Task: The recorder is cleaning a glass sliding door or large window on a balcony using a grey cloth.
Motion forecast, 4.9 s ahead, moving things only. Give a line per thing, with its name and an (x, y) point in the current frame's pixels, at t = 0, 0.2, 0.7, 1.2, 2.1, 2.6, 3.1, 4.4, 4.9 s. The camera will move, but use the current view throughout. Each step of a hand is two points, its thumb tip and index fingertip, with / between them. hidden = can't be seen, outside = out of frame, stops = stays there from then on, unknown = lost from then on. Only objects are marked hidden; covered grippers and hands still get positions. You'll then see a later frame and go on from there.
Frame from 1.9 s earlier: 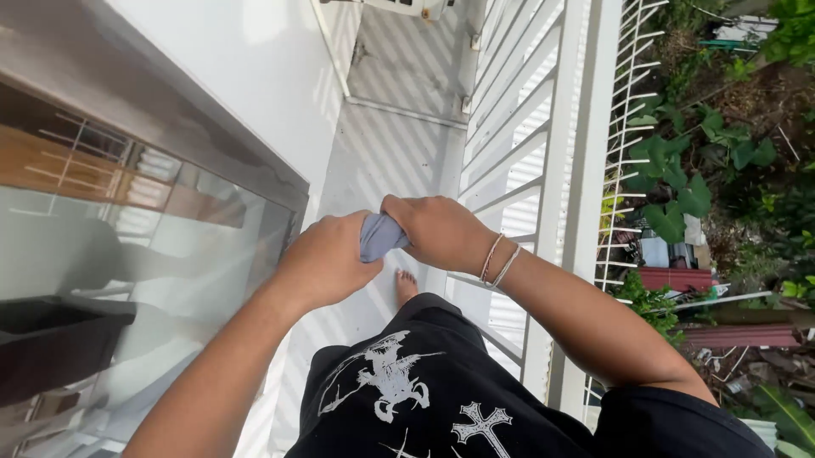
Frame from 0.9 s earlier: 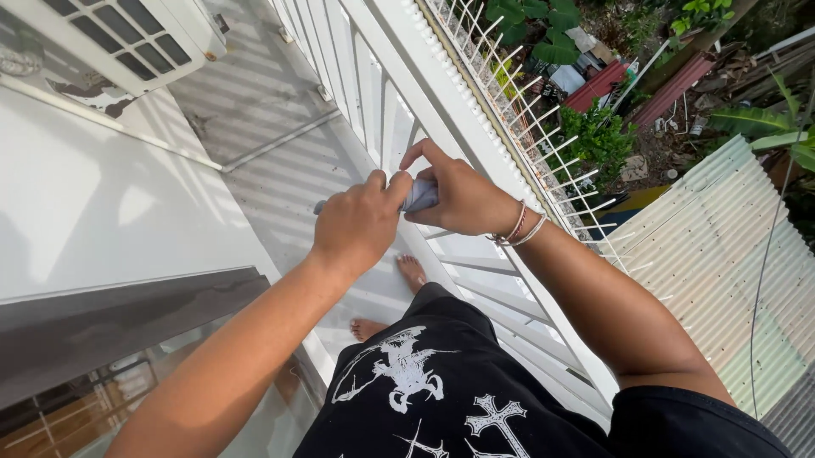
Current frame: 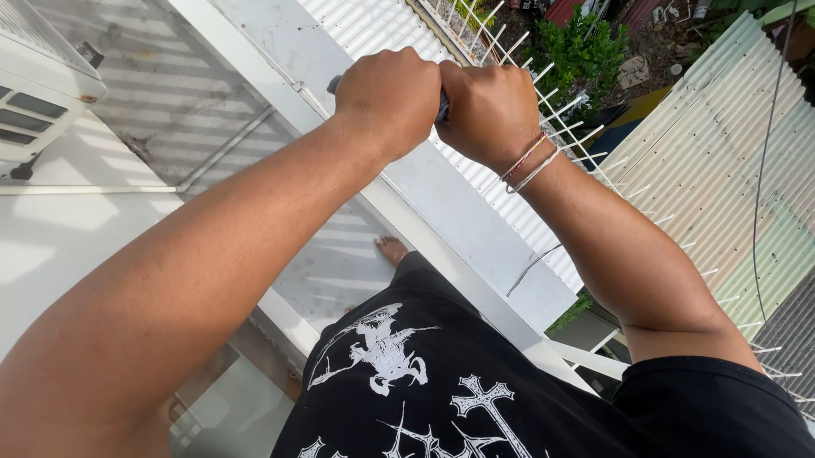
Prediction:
grey cloth: (442, 104) (489, 82) (512, 59) (519, 81) (522, 84) (532, 86) (538, 80) (498, 94) (508, 87)
left hand: (403, 113)/(407, 112) (451, 58)/(452, 60) (514, 45)/(527, 38) (523, 105)/(537, 89) (493, 56)/(495, 58) (527, 46)/(516, 45) (536, 38)/(523, 40) (458, 91)/(463, 93) (487, 62)/(484, 58)
right hand: (445, 101)/(449, 92) (462, 90)/(473, 84) (488, 97)/(504, 49) (510, 67)/(543, 38) (503, 83)/(507, 89) (489, 101)/(495, 102) (499, 101)/(519, 98) (499, 91)/(505, 91) (476, 101)/(486, 102)

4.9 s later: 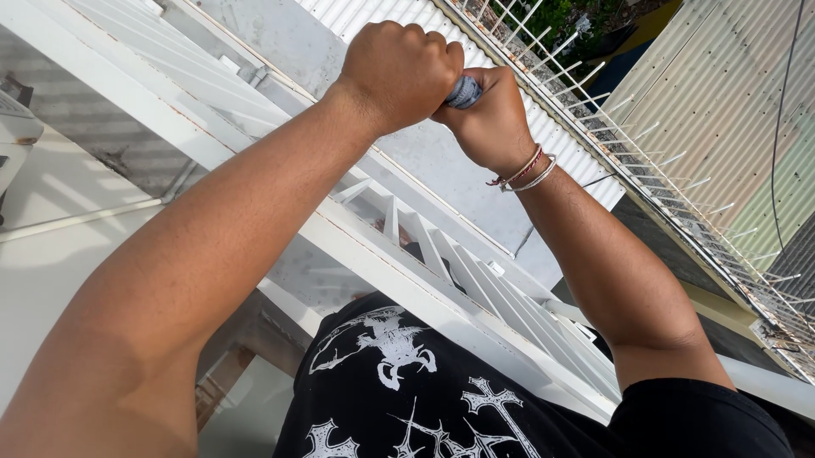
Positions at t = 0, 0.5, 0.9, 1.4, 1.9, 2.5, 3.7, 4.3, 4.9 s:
grey cloth: (463, 92) (465, 90) (470, 90) (450, 86) (277, 184) outside outside outside outside
left hand: (435, 64)/(431, 62) (446, 43)/(435, 48) (467, 34)/(441, 48) (425, 47)/(414, 48) (307, 223)/(251, 209) outside outside outside outside
right hand: (428, 114)/(440, 113) (425, 119)/(438, 118) (432, 120)/(454, 122) (409, 108)/(423, 106) (302, 193)/(265, 119) outside outside outside outside

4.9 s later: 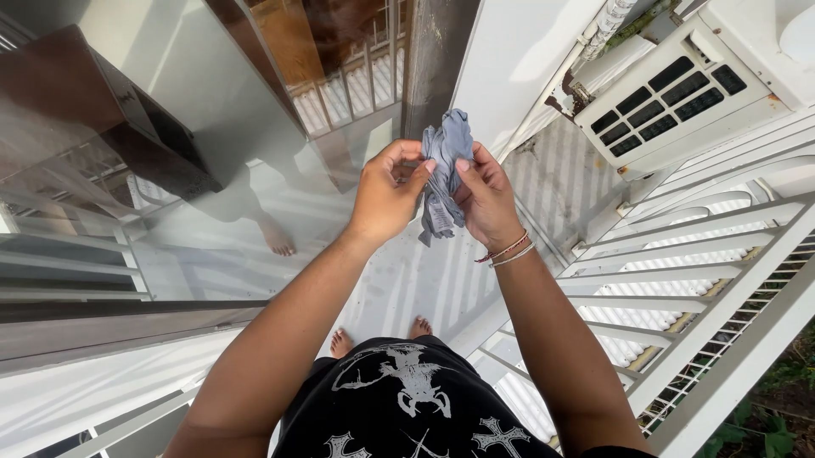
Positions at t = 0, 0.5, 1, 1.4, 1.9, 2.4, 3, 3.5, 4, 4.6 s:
grey cloth: (444, 172) (441, 171) (450, 164) (442, 180) (489, 213) (474, 247) (472, 211) (463, 210) (477, 195) (456, 163)
left hand: (436, 164)/(429, 155) (408, 145)/(399, 136) (444, 147)/(428, 129) (441, 143)/(428, 138) (429, 206)/(411, 171) (469, 221)/(459, 224) (445, 173)/(446, 171) (445, 204)/(432, 172) (427, 203)/(420, 165) (379, 213)/(367, 188)
right hand: (460, 163)/(455, 145) (478, 155)/(464, 144) (476, 144)/(466, 136) (448, 180)/(448, 156) (521, 182)/(504, 160) (517, 259)/(478, 229) (562, 213)/(506, 193) (508, 230)/(516, 215) (516, 186)/(509, 180) (489, 148)/(479, 142)

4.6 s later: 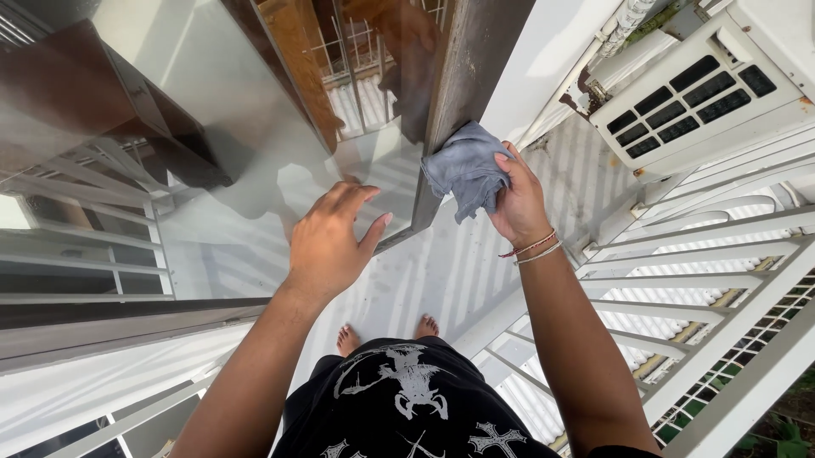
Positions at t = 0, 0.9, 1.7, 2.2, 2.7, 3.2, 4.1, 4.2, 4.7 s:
grey cloth: (466, 168) (433, 141) (421, 127) (433, 92) outside outside outside outside outside
left hand: (386, 221)/(374, 195) (292, 237)/(275, 218) (342, 208)/(327, 179) (378, 160)/(367, 114) (227, 165)/(210, 141) outside outside outside outside
right hand: (500, 153)/(490, 146) (460, 124)/(455, 120) (432, 117)/(431, 107) (420, 101)/(420, 95) outside outside outside outside outside

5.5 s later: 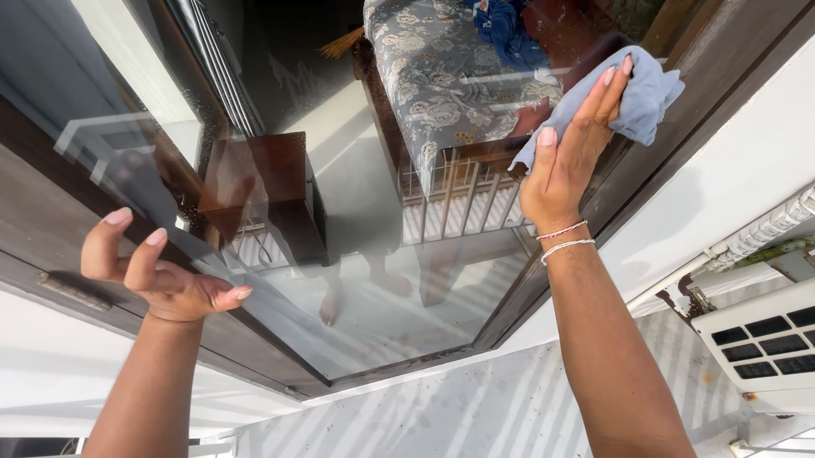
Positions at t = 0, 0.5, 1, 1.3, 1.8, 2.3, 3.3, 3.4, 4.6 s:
grey cloth: (606, 102) (471, 88) (206, 132) (301, 113) (620, 75) (618, 63) (220, 63) (146, 81) (241, 240)
left hand: (245, 287)/(158, 236) (236, 294)/(157, 236) (236, 295)/(158, 235) (239, 283)/(166, 223) (249, 281)/(177, 221) (252, 280)/(177, 219) (249, 288)/(166, 233) (248, 292)/(163, 240) (219, 297)/(192, 282)
right hand: (556, 123)/(611, 75) (417, 126)/(447, 61) (207, 188)/(150, 130) (285, 170)/(248, 107) (563, 104)/(614, 48) (567, 88)/(623, 33) (218, 133)/(169, 49) (162, 157)/(66, 82) (252, 274)/(231, 262)

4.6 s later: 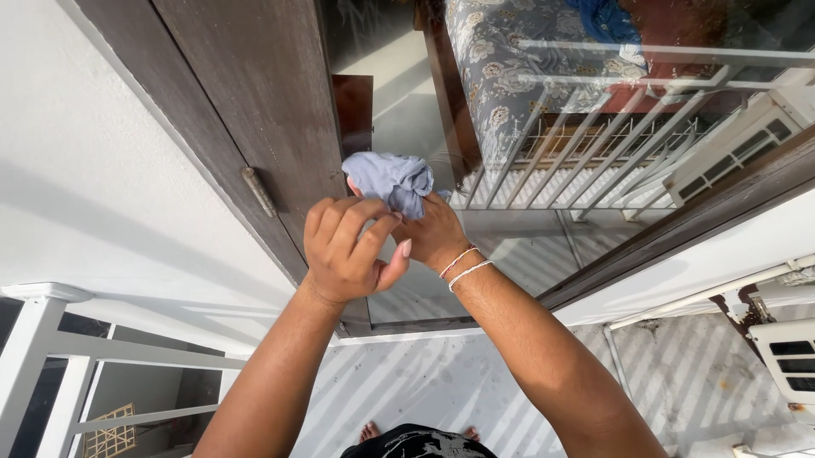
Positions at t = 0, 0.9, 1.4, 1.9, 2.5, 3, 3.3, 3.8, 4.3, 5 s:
grey cloth: (390, 182) (456, 153) (629, 152) (570, 141) (426, 126) (627, 129) (721, 137) (770, 159) (744, 180) (722, 201)
left hand: (408, 234)/(392, 215) (406, 252)/(396, 243) (454, 245)/(447, 237) (445, 239)/(439, 236) (433, 241)/(426, 242) (505, 233)/(501, 233) (531, 244)/(527, 242) (549, 251)/(546, 248) (548, 258)/(544, 255) (528, 260)/(522, 259)
right hand: (392, 218)/(379, 203) (425, 189)/(417, 145) (564, 172)/(598, 134) (517, 161)/(558, 122) (414, 168)/(401, 136) (575, 156)/(606, 111) (655, 158)/(704, 121) (709, 171)/(764, 145) (680, 198)/(725, 171) (681, 208)/(720, 191)

